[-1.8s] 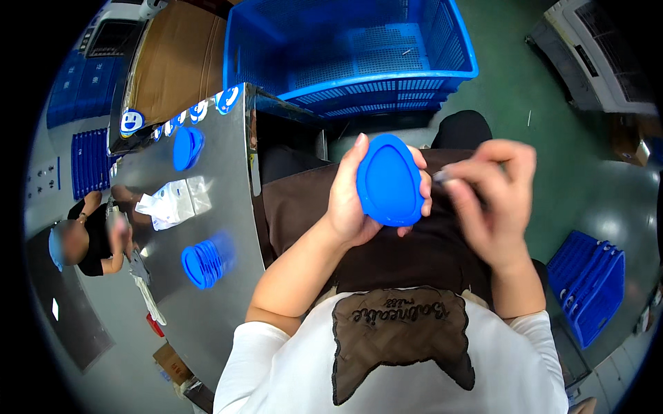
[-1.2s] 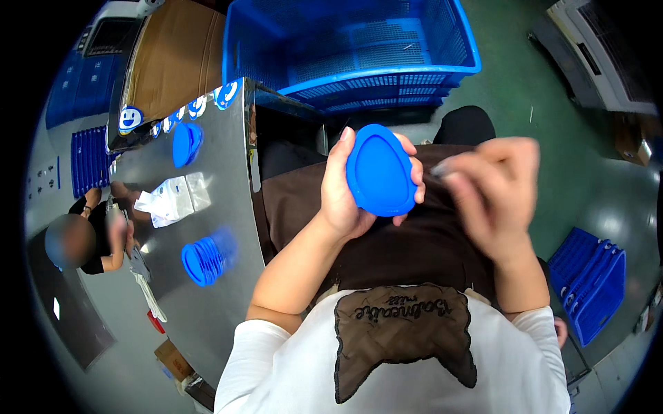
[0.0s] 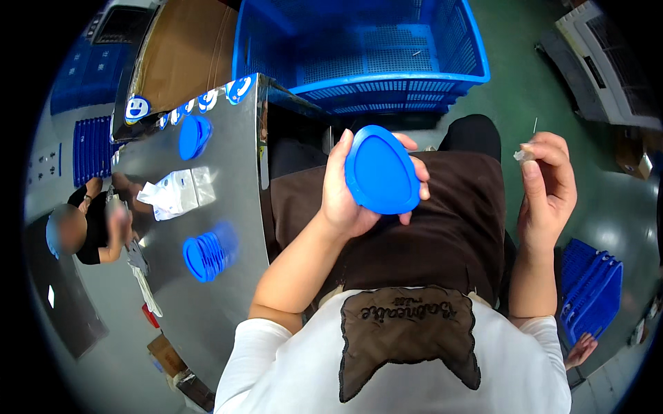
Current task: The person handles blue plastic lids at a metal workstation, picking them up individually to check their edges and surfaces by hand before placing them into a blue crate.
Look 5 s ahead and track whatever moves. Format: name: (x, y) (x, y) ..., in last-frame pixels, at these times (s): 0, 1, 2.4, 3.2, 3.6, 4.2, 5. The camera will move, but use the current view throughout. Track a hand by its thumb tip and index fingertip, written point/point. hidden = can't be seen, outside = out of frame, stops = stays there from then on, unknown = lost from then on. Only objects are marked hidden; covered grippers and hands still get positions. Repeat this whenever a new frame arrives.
blue oval plastic lid: (382, 171) (385, 160) (241, 218) (201, 251) (193, 259) stops
blue oval plastic lid: (190, 138) (190, 138) (190, 138) (190, 138) (190, 138) (240, 152) (343, 184)
blue oval plastic lid: (202, 135) (202, 135) (202, 135) (202, 135) (202, 135) (254, 149) (320, 170)
small wad of clear tape: (522, 156) (424, 216) (418, 185) (419, 174) (396, 191) (410, 179) (393, 135)
left hand: (337, 127)/(412, 143) (335, 122)/(412, 128) (239, 208)/(235, 193) (221, 251)/(186, 231) (209, 169)/(181, 152) (196, 118)/(175, 109) (343, 160)/(372, 141)
right hand: (515, 168)/(517, 155) (424, 220)/(427, 212) (423, 188)/(419, 184) (425, 177)/(422, 172) (405, 192)/(398, 185) (416, 180)/(406, 139) (400, 148)/(399, 154)

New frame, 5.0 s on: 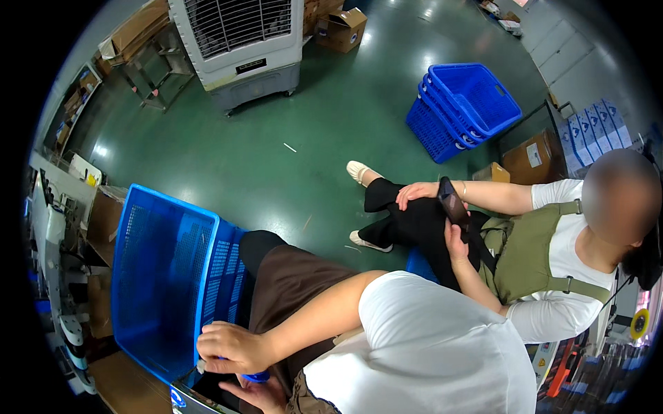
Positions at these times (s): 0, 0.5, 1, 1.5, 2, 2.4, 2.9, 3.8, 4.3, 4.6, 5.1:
blue oval plastic lid: (252, 379) (251, 387) (224, 378) (225, 378) (211, 386) (207, 403) outside outside outside outside outside
blue oval plastic lid: (257, 374) (252, 375) (243, 361) (255, 354) (259, 321) (257, 294) (234, 242) (287, 114) (208, 404) outside outside
small wad of clear tape: (201, 366) (200, 359) (198, 333) (217, 357) (216, 319) (217, 298) (200, 178) (284, 77) (182, 395) (188, 403) outside
left hand: (224, 382)/(228, 349) (272, 380)/(238, 353) (223, 393)/(206, 367) (251, 380)/(202, 373) (233, 399)/(194, 382) outside/(190, 401) outside outside outside outside outside
right hand: (206, 369)/(217, 361) (205, 360)/(202, 361) (200, 331)/(217, 348) (220, 360)/(224, 357) (215, 325)/(226, 315) (213, 301)/(224, 282) (201, 179)/(191, 212) (280, 81)/(259, 107) outside outside outside

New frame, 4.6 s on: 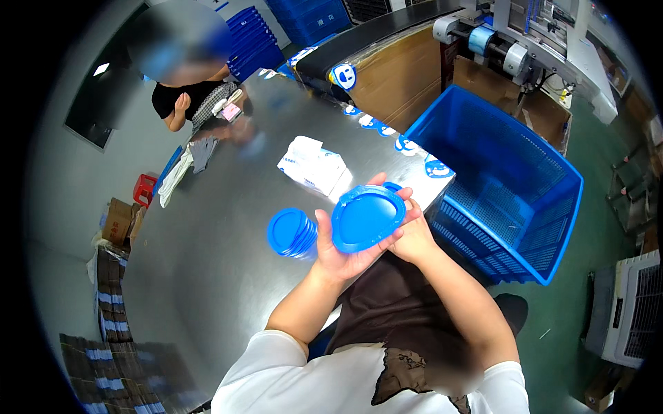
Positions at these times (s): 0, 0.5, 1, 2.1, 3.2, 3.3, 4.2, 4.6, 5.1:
blue oval plastic lid: (367, 218) (352, 211) (434, 263) (459, 278) (460, 297) (465, 300) (463, 305) (463, 306) (461, 314)
small wad of clear tape: (455, 207) (449, 224) (440, 246) (505, 301) (481, 281) (493, 285) (490, 287) (515, 285) (490, 295)
left hand: (304, 210)/(382, 175) (299, 193)/(364, 172) (414, 232)/(455, 224) (445, 234)/(482, 248) (456, 254)/(487, 275) (460, 257)/(491, 278) (462, 265)/(490, 286) (465, 267)/(493, 291) (460, 268)/(489, 300)
right hand: (374, 233)/(380, 206) (379, 226)/(387, 197) (444, 258)/(452, 252) (504, 310)/(510, 305) (486, 294)/(493, 283) (497, 293)/(506, 284) (494, 297)/(504, 289) (503, 300)/(516, 291) (492, 307)/(506, 297)

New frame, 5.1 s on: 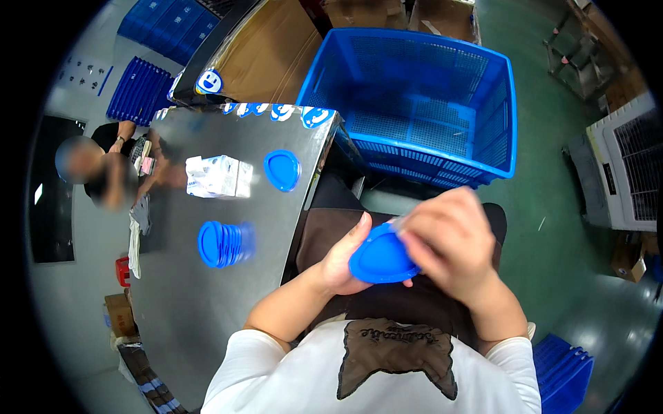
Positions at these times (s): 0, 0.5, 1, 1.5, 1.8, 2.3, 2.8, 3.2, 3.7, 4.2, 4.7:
blue oval plastic lid: (384, 256) (388, 255) (386, 251) (390, 258) (386, 257) (384, 262) (379, 263) (385, 266) (380, 255) (379, 250) (367, 249)
small wad of clear tape: (397, 225) (404, 219) (436, 219) (421, 232) (436, 232) (417, 249) (454, 227) (413, 240) (445, 229) (420, 244) (459, 219)
left hand: (356, 207)/(417, 227) (360, 207)/(421, 227) (360, 203)/(423, 218) (382, 226)/(427, 217) (377, 228)/(422, 216) (372, 237)/(422, 221) (370, 238)/(420, 222) (375, 241)/(422, 218) (365, 236)/(414, 208) (353, 227)/(405, 223) (338, 232)/(385, 222)
right hand: (411, 236)/(416, 220) (411, 234)/(415, 220) (445, 223)/(448, 213) (433, 244)/(430, 228) (448, 240)/(445, 225) (433, 257)/(430, 243) (454, 246)/(454, 227) (432, 244)/(434, 232) (448, 235)/(452, 223) (434, 245)/(438, 236) (452, 231)/(457, 221)

